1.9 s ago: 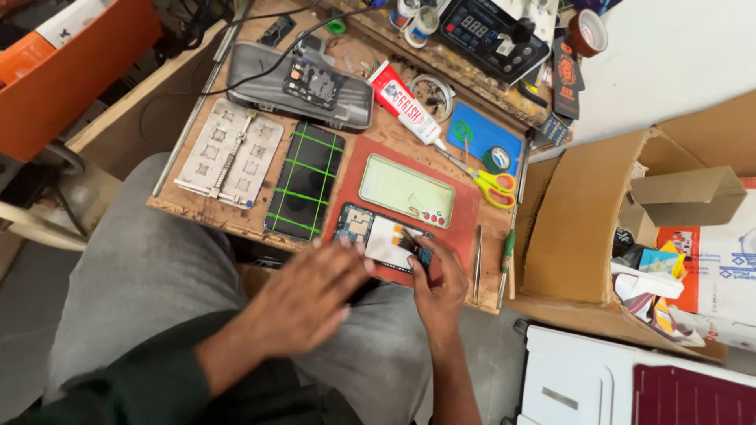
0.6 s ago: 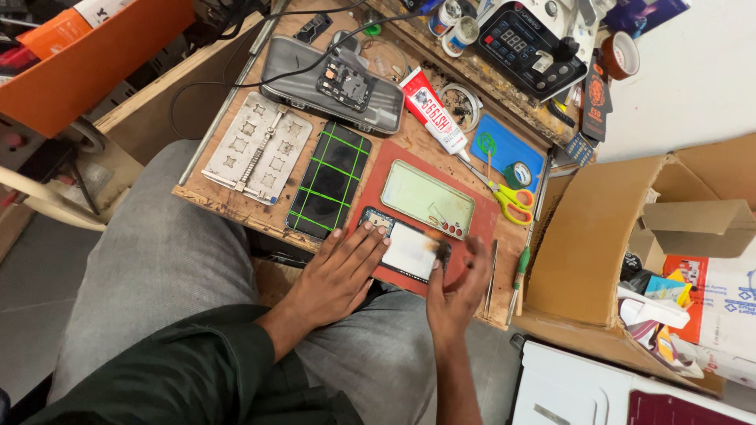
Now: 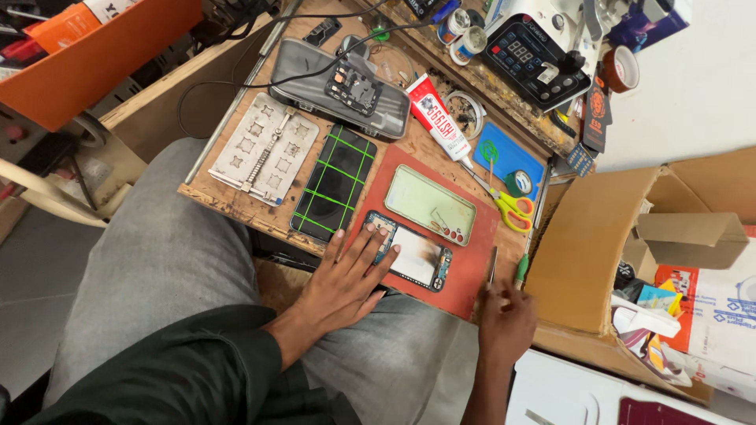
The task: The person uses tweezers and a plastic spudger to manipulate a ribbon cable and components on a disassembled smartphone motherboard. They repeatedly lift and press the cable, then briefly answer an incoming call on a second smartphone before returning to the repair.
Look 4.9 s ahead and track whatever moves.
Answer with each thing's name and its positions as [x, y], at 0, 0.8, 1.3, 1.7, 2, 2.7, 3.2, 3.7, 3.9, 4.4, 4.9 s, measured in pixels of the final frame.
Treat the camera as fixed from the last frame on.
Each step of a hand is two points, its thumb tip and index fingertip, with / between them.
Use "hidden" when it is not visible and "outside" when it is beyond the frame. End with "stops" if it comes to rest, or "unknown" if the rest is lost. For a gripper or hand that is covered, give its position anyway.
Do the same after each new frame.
metal tweezers: [490, 279] [490, 293] [458, 277] [457, 278] [455, 277] [458, 281] [504, 294] [505, 295] [508, 295] [451, 317] [444, 306]
black and orange ribbon cable: [430, 254] [430, 254] [409, 258] [411, 256] [411, 259] [414, 257] [414, 260] [414, 260] [414, 260] [414, 260] [445, 249]
left hand: [381, 296]/[395, 247] [379, 298]/[398, 254] [379, 296]/[393, 261] [379, 296]/[394, 260] [380, 297]/[393, 261] [379, 297]/[394, 261] [378, 297]/[393, 262] [378, 296]/[394, 261] [378, 296]/[395, 262] [378, 297]/[394, 262] [379, 299]/[396, 254]
right hand: [494, 289]/[509, 282] [474, 277]/[475, 269] [445, 266]/[451, 260] [444, 268]/[449, 264] [443, 268]/[447, 263] [445, 269]/[451, 266] [494, 275]/[495, 279] [495, 282]/[497, 283] [497, 284]/[499, 282] [439, 312]/[439, 303] [433, 291]/[430, 276]

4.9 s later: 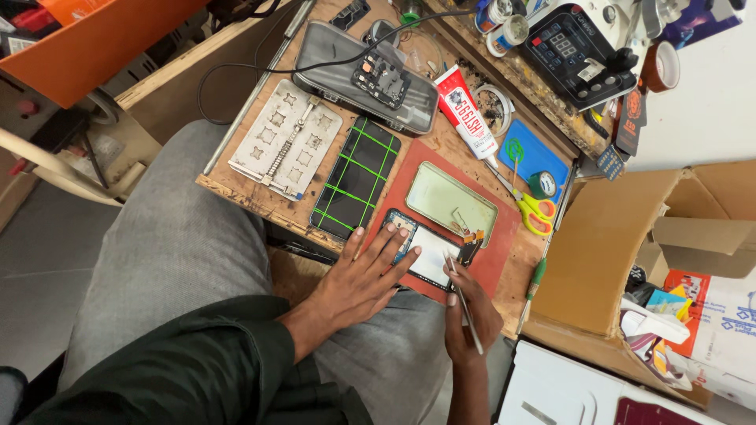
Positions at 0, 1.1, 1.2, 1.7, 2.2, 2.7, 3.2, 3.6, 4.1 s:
metal tweezers: [464, 305] [452, 292] stops

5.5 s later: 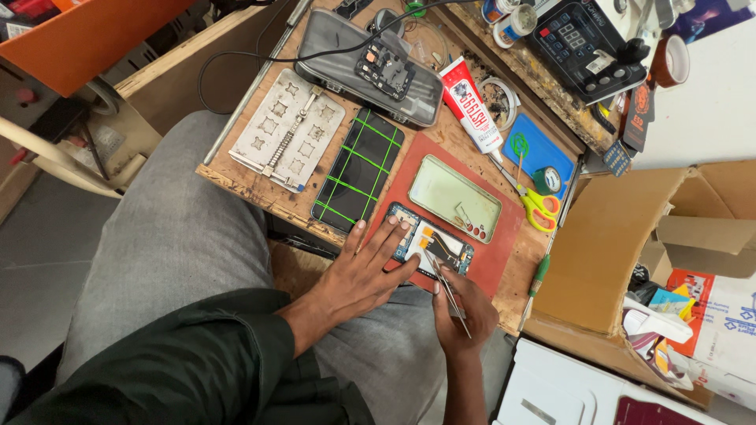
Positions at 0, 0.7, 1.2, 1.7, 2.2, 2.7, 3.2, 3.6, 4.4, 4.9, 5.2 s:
left hand: [397, 280]/[417, 256] [393, 281]/[413, 259] [391, 278]/[411, 259] [383, 271]/[410, 258] [385, 272]/[413, 254] [383, 275]/[415, 255] [378, 275]/[414, 258] [375, 277]/[401, 263] [377, 272]/[397, 260] [381, 273]/[395, 261] [375, 272]/[397, 262]
right hand: [438, 282]/[446, 268] [436, 286]/[441, 273] [436, 287]/[442, 274] [436, 287]/[443, 275] [437, 287]/[442, 273] [437, 285]/[442, 270] [441, 287]/[445, 273] [441, 286]/[446, 272] [434, 291]/[438, 277] stops

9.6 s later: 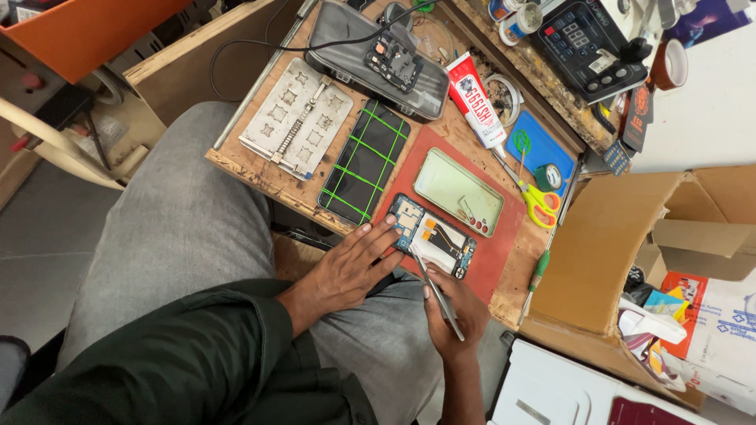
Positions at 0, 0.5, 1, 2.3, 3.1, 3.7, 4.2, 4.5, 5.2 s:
metal tweezers: [437, 294] [439, 290] [432, 286] [439, 283] [500, 300] [515, 284] [507, 273] [509, 271] [496, 267]
left hand: [373, 264]/[400, 252] [373, 265]/[401, 250] [374, 266]/[401, 251] [375, 265]/[404, 248] [378, 268]/[408, 246] [385, 262]/[411, 230] stops
right hand: [427, 284]/[432, 271] [429, 283]/[436, 268] [422, 281]/[426, 261] [423, 278]/[430, 257] [498, 292]/[503, 283] [515, 271]/[511, 293] [504, 267]/[501, 283] [510, 268]/[503, 277] [464, 272]/[484, 249]

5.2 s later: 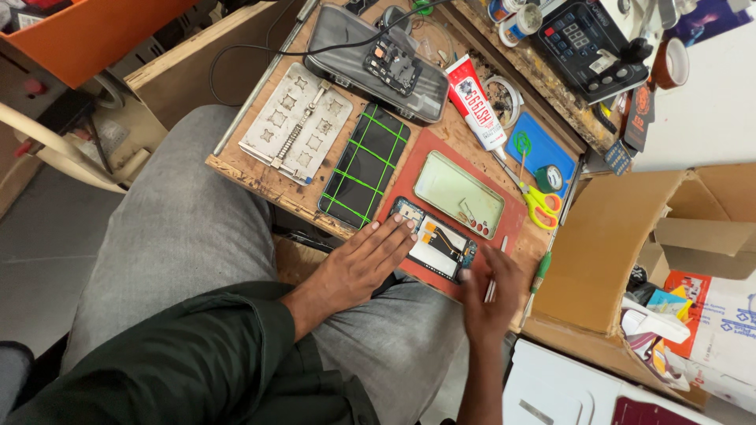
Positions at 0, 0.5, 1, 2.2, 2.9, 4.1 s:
black and orange ribbon cable: [442, 242] [486, 264] [489, 271] [469, 253] stops
right hand: [465, 272]/[485, 248] [474, 263]/[509, 240] [472, 266]/[513, 243] [459, 284]/[441, 233] [463, 285]/[447, 241] [460, 285]/[444, 234]

